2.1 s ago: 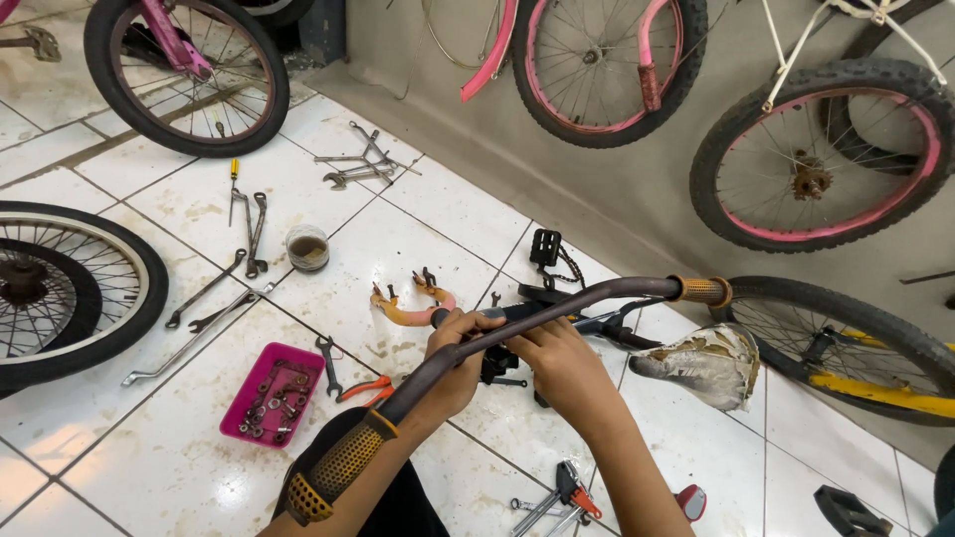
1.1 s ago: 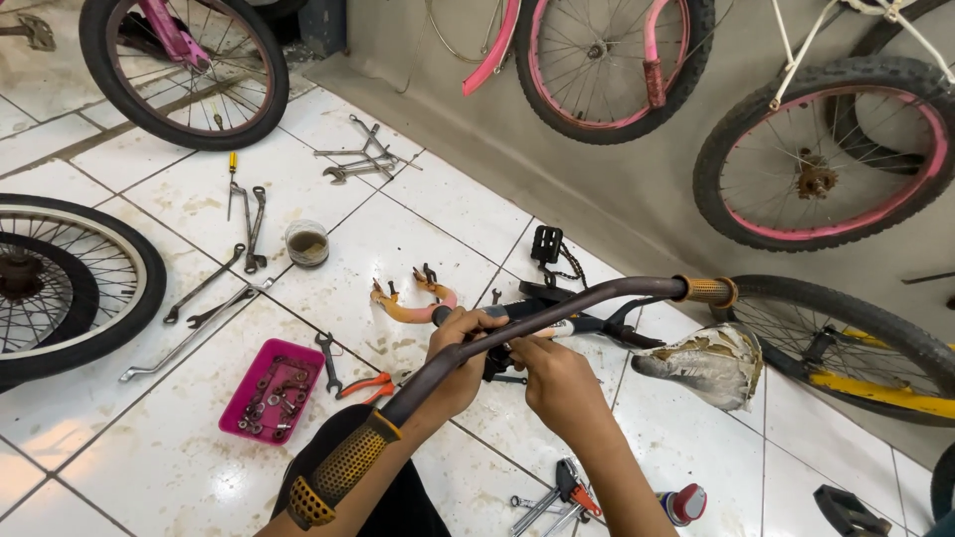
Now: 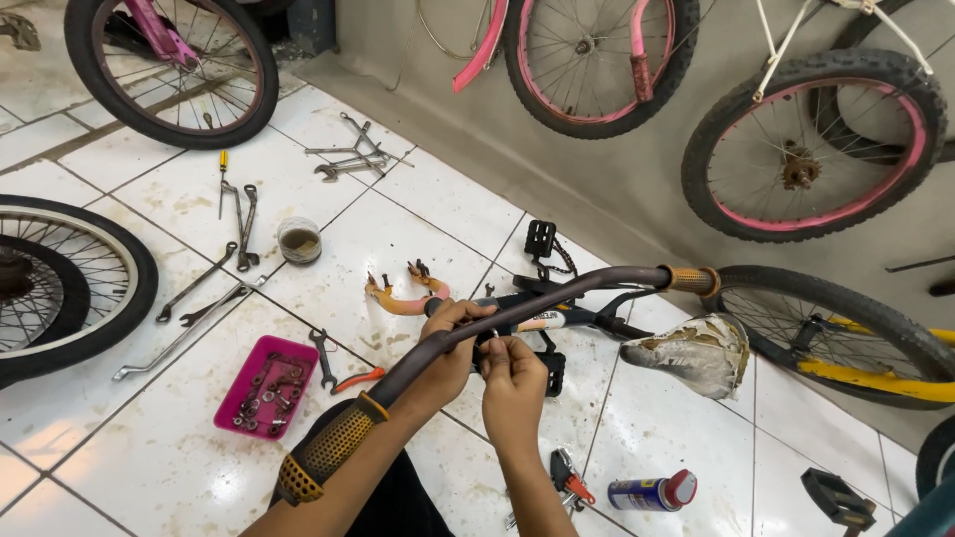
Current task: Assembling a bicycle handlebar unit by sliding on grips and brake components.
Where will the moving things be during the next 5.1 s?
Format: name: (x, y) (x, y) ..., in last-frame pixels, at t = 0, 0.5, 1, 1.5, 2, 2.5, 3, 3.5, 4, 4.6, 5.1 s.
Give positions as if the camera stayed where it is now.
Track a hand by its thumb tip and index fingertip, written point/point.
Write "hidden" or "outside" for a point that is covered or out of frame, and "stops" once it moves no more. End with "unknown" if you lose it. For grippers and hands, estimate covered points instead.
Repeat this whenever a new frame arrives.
silver hex key: (495, 336) (506, 331) (507, 336) (581, 346) (537, 339) (497, 332) (510, 331) (578, 352) (578, 343) (484, 337) (488, 326)
left hand: (469, 324)/(496, 315) (483, 314)/(496, 308) (483, 313)/(496, 314) (482, 315)/(496, 314) (478, 317)/(496, 310) (476, 319)/(496, 314) (479, 313)/(499, 311) (489, 306)/(489, 325) (489, 309)/(492, 321) (467, 319)/(480, 321) (463, 320)/(478, 318)
right hand: (496, 340)/(480, 356) (526, 345)/(503, 335) (514, 337)/(494, 328) (512, 342)/(495, 338) (514, 340)/(495, 338) (503, 340)/(486, 344) (510, 340)/(496, 353) (516, 336)/(500, 331) (508, 340)/(491, 330) (490, 338)/(479, 342) (498, 333)/(483, 344)

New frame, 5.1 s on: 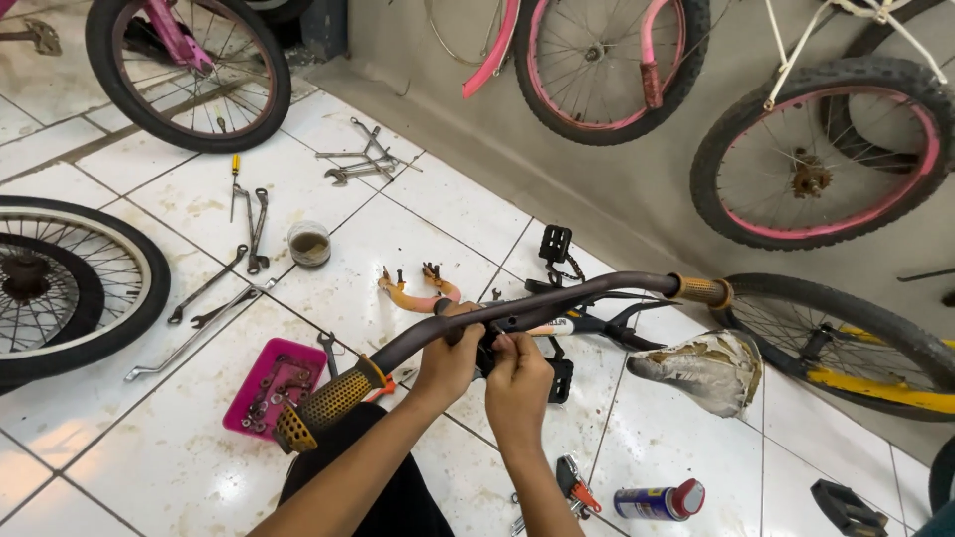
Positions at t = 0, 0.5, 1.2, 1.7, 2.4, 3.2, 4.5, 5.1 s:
silver hex key: (500, 334) (504, 334) (540, 328) (510, 336) (590, 348) hidden (585, 347) (505, 331)
left hand: (475, 328)/(490, 326) (481, 322)/(506, 311) (485, 316)/(492, 318) (492, 318)/(511, 312) (489, 317)/(508, 318) (490, 312)/(510, 315) (487, 315)/(507, 316) (481, 316)/(507, 319)
right hand: (509, 341)/(494, 352) (509, 332)/(497, 350) (547, 331)/(533, 346) (527, 348)/(506, 335) (521, 347)/(503, 345) (532, 329)/(506, 326) (511, 339)/(508, 342) (507, 337)/(498, 345)

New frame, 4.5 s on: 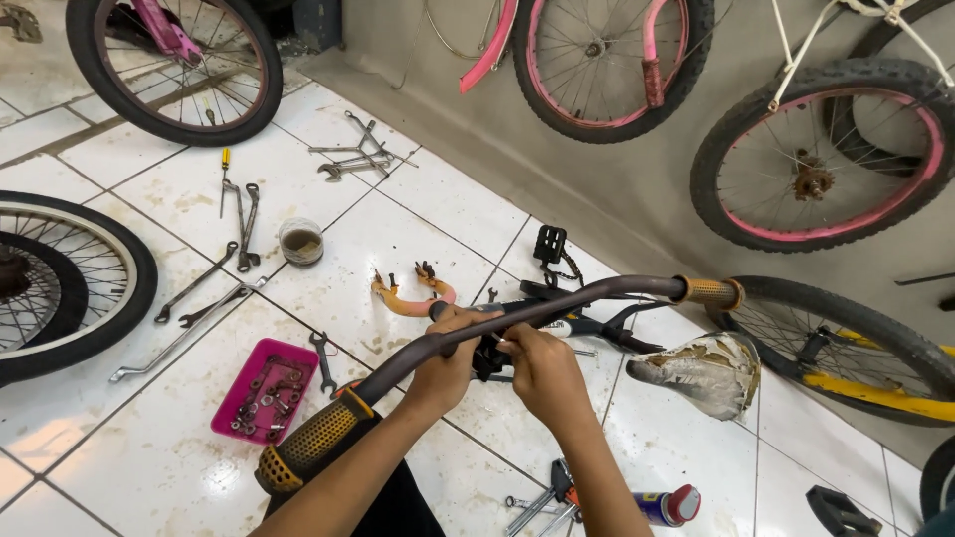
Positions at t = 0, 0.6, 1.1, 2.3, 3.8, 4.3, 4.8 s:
silver hex key: (582, 352) (500, 335) (510, 347) (588, 347) (590, 357) (544, 345) (503, 335)

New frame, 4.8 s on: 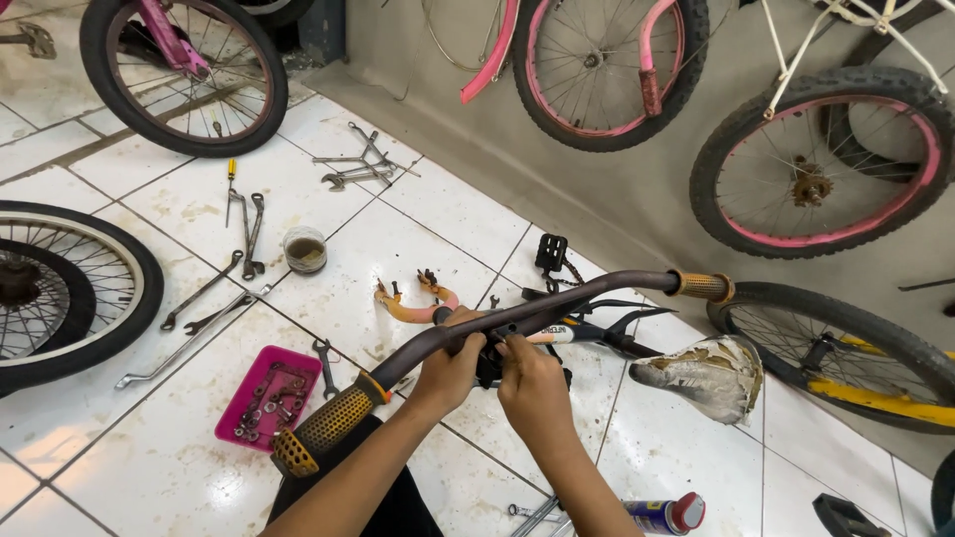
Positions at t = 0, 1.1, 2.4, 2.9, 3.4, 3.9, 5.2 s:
dark handlebar with yellow grips: (515, 313) (502, 297) (510, 304) stops
silver hex key: (504, 340) (524, 343) (580, 393) (568, 393) (497, 338) (497, 342) (580, 366)
right hand: (513, 355)/(500, 343) (530, 345)/(512, 362) (516, 357)/(502, 346) (513, 354)/(498, 340) (498, 343)/(487, 364) (495, 338)/(482, 362) (521, 358)/(505, 356)

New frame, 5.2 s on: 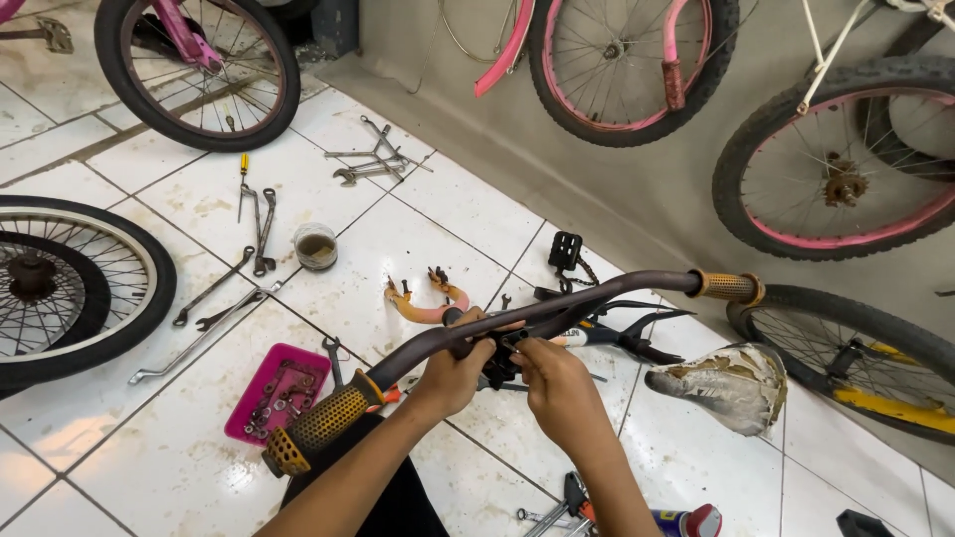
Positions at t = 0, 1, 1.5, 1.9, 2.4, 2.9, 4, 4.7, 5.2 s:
silver hex key: (594, 376) (512, 346) (501, 344) (526, 350) (591, 384) (593, 380) (555, 430) (542, 361) (604, 379)
left hand: (490, 338)/(519, 326) (494, 333)/(489, 346) (488, 331)/(512, 335) (485, 332)/(520, 321) (503, 333)/(499, 342) (488, 333)/(523, 324) stops
right hand: (532, 366)/(516, 363) (515, 356)/(505, 358) (506, 348)/(497, 361) (530, 354)/(518, 365) (517, 347)/(511, 339) (517, 349)/(512, 337) (516, 349)/(503, 347) (554, 371)/(540, 365) (558, 367)/(536, 350)

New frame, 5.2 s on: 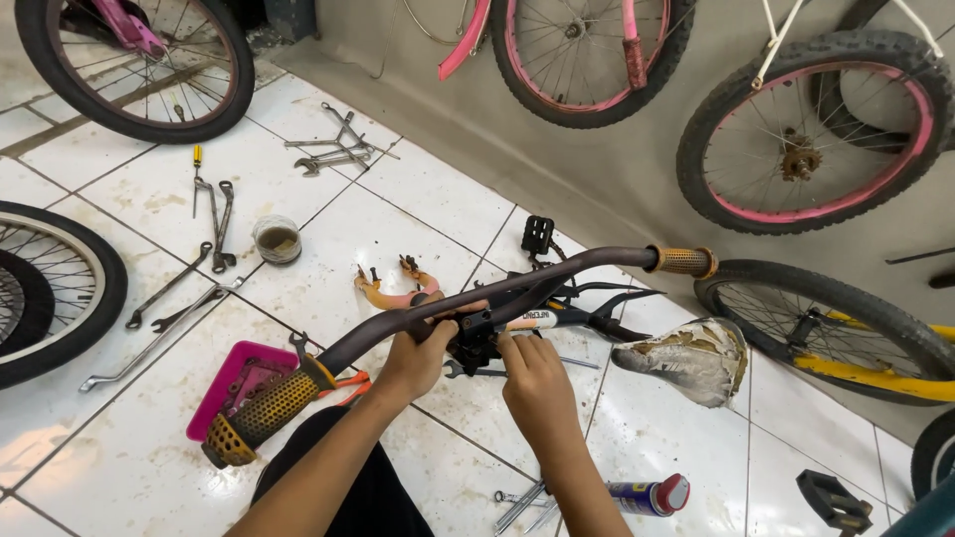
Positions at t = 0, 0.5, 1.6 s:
silver hex key: (569, 361) (570, 329) (555, 386)
right hand: (524, 352)/(501, 336) (505, 345)/(490, 334) (505, 345)/(495, 344)

